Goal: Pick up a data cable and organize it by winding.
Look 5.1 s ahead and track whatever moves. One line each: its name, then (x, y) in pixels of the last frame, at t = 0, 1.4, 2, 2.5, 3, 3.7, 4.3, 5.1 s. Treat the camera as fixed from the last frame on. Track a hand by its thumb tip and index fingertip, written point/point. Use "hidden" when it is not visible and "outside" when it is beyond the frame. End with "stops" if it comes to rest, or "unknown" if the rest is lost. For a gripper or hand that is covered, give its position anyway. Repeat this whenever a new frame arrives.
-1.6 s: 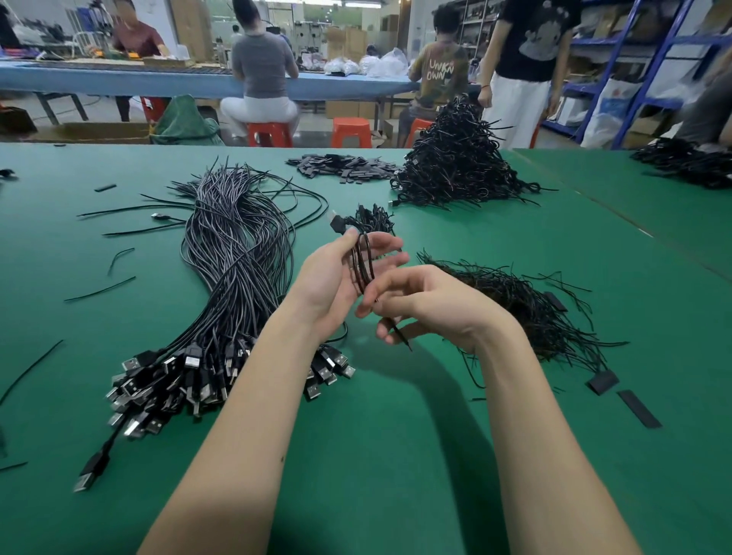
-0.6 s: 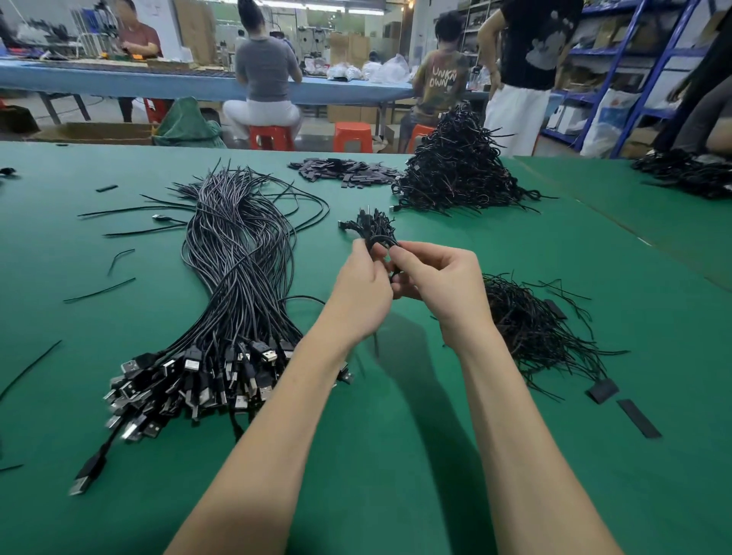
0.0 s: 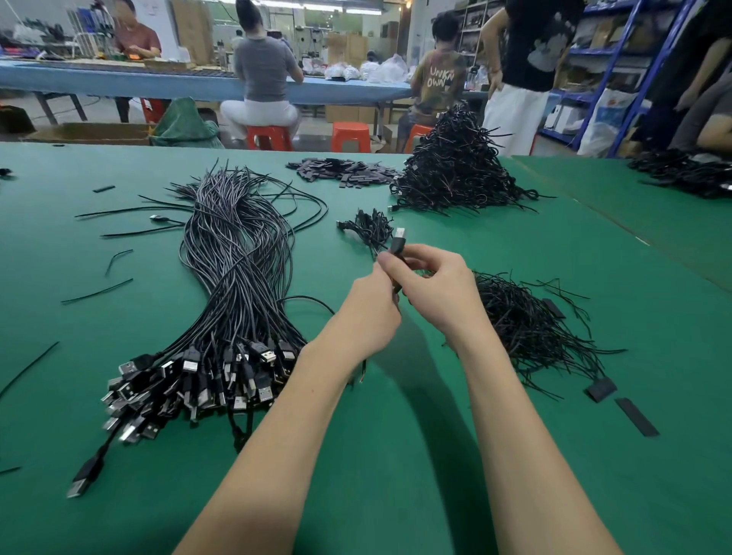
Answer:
black USB data cable: (395, 266) (381, 267) (377, 265) (373, 265) (400, 292) (389, 289) (377, 288) (382, 255)
black twist tie: hidden (428, 272) (384, 252) (373, 276) (410, 291) (390, 281) (387, 272) (388, 260)
left hand: (384, 287)/(396, 274) (369, 276)/(368, 275) (367, 270)/(367, 273) (357, 265)/(359, 274) (398, 283)/(388, 286) (391, 290)/(385, 286) (384, 285)/(389, 276) (384, 260)/(380, 240)
right hand: (386, 251)/(388, 255) (431, 270)/(429, 273) (396, 251)/(393, 245) (383, 271)/(379, 268) (409, 295)/(405, 292) (397, 278)/(392, 276) (389, 270)/(390, 276) (384, 268)/(383, 271)

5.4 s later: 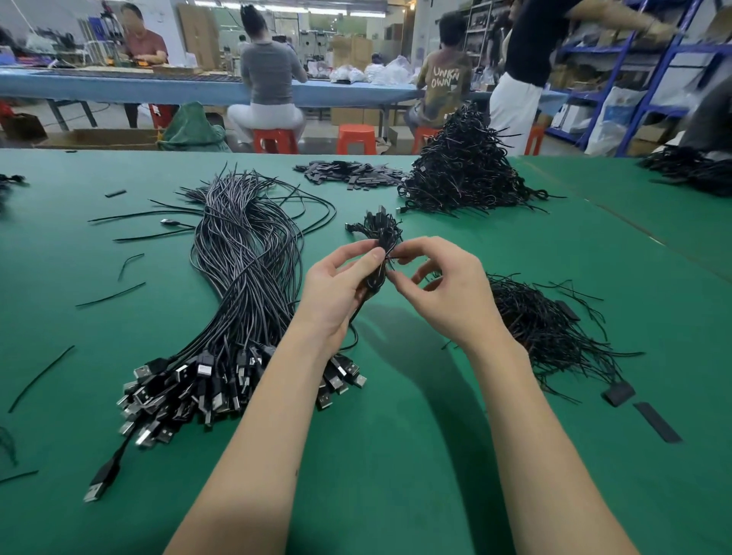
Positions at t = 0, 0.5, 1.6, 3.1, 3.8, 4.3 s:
black USB data cable: (379, 263) (389, 261) (369, 265) (372, 266) (379, 263) (391, 276)
black twist tie: (388, 259) (396, 261) (380, 259) (382, 264) (388, 264) (395, 280)
left hand: (380, 255)/(379, 244) (392, 258)/(389, 245) (373, 254)/(371, 244) (377, 261)/(374, 252) (382, 259)/(378, 246) (392, 290)/(385, 269)
right hand: (391, 273)/(392, 255) (393, 268)/(395, 269) (381, 269)/(390, 253) (386, 269)/(389, 270) (386, 273)/(389, 279) (397, 279)/(392, 282)

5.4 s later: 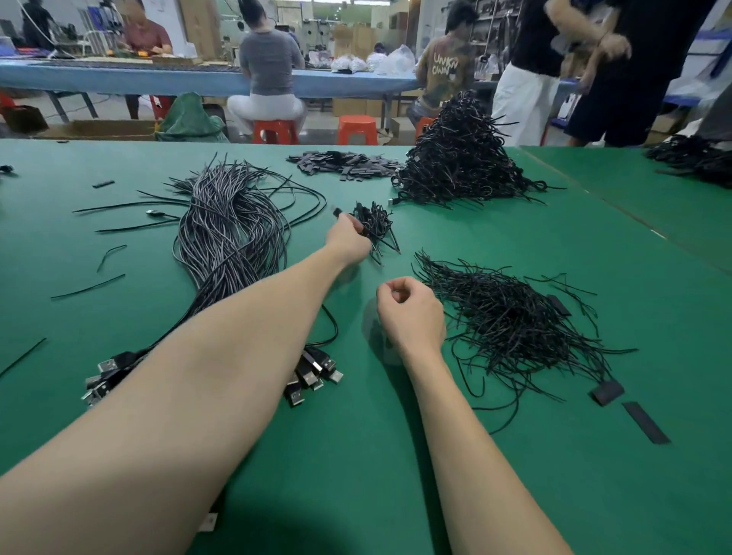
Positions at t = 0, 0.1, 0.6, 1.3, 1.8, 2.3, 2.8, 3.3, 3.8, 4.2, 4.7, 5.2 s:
black USB data cable: hidden hidden hidden hidden (297, 351) (360, 301) (349, 263) (351, 304) (353, 310) (379, 284) (334, 299) (361, 305)
left hand: (356, 243)/(359, 231) (355, 243)/(360, 230) (367, 267)/(366, 269) (323, 258)/(334, 280) (313, 257)/(328, 277) (359, 274)/(366, 306) (350, 226)/(372, 255) (283, 216)/(295, 229) (299, 213)/(287, 246) (342, 238)/(375, 263) (330, 228)/(379, 243) (369, 282)/(396, 319)
right hand: (387, 285)/(382, 291) (387, 286)/(382, 292) (381, 289)/(379, 297) (339, 348)/(321, 332) (303, 351)/(318, 352) (371, 289)/(364, 282) (390, 247)/(346, 299) (352, 271)/(341, 294) (366, 319)/(374, 326) (363, 274)/(365, 263) (348, 330)/(367, 330) (397, 256)/(411, 267)

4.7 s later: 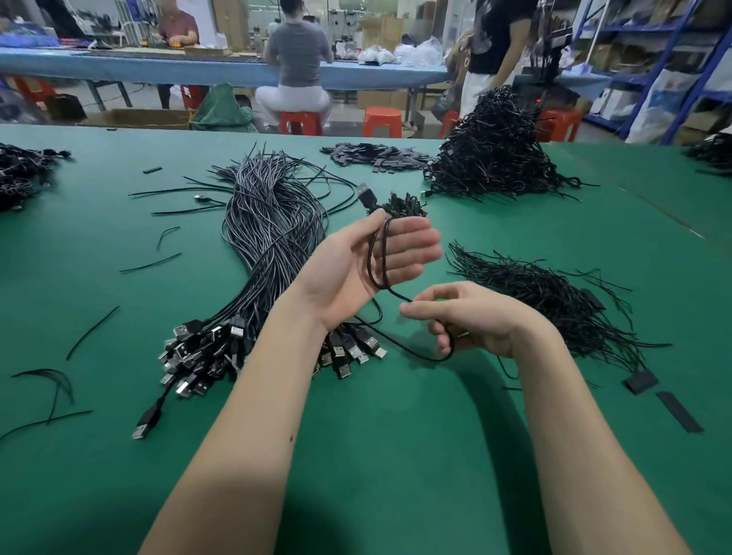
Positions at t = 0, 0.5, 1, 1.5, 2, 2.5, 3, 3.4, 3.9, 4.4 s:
black USB data cable: (384, 280) (407, 287) (374, 242) (401, 284) (391, 248) (404, 237) (407, 247) (436, 258) (402, 246) (393, 250)
left hand: (385, 214)/(434, 228) (417, 265)/(441, 302) (358, 200)/(410, 203) (404, 260)/(422, 285) (369, 216)/(367, 232) (401, 236)/(408, 247) (408, 258)/(413, 251) (433, 268)/(433, 251) (397, 251)/(396, 259) (386, 255)/(382, 258)
right hand: (394, 310)/(409, 312) (442, 243)/(454, 254) (387, 313)/(372, 336) (423, 263)/(432, 253) (409, 277)/(401, 275) (420, 239)/(411, 231) (406, 234)/(404, 235) (431, 238)/(431, 244) (473, 290)/(466, 288) (477, 306)/(466, 298)

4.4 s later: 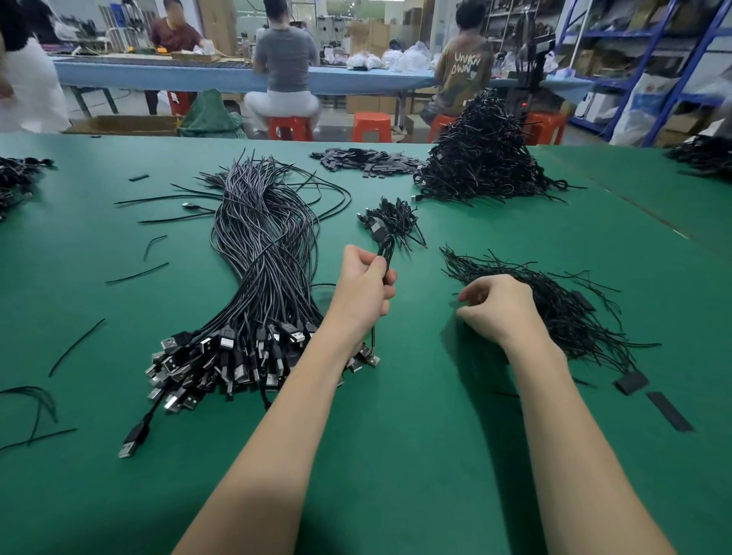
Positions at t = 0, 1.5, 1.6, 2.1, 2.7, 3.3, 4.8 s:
black USB data cable: (384, 256) (391, 265) (392, 266) (393, 267) (393, 267) (386, 263) (384, 280)
black twist tie: hidden (459, 238) (455, 242) (465, 274) (403, 244) (385, 264) (401, 273)
left hand: (377, 261)/(374, 264) (381, 270)/(377, 270) (381, 270)/(378, 270) (382, 271)/(379, 272) (386, 266)/(383, 270) (373, 251)/(374, 266) (396, 281)/(396, 282)
right hand: (470, 310)/(458, 302) (457, 245)/(454, 236) (457, 250)/(454, 244) (468, 275)/(466, 274) (411, 250)/(418, 247) (399, 265)/(395, 268) (407, 271)/(407, 277)

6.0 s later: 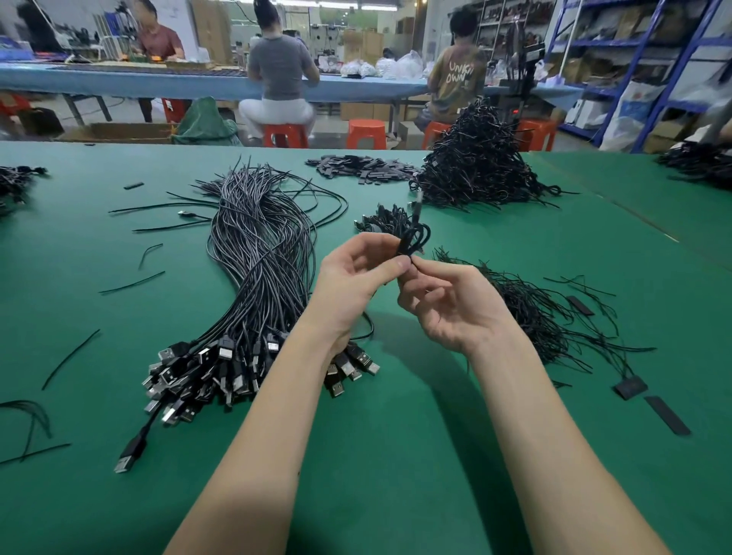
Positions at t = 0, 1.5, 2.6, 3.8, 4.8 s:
black USB data cable: (406, 247) (372, 268) (377, 276) (375, 268) (376, 217)
black twist tie: (409, 260) (387, 259) (386, 272) (388, 264) hidden
left hand: (405, 265)/(399, 246) (381, 258)/(373, 252) (382, 269)/(379, 265) (380, 263)/(377, 257) (383, 211)/(377, 215)
right hand: (408, 263)/(405, 266) (391, 272)/(398, 254) (391, 275)/(393, 271) (397, 266)/(396, 273) (408, 280)/(389, 307)

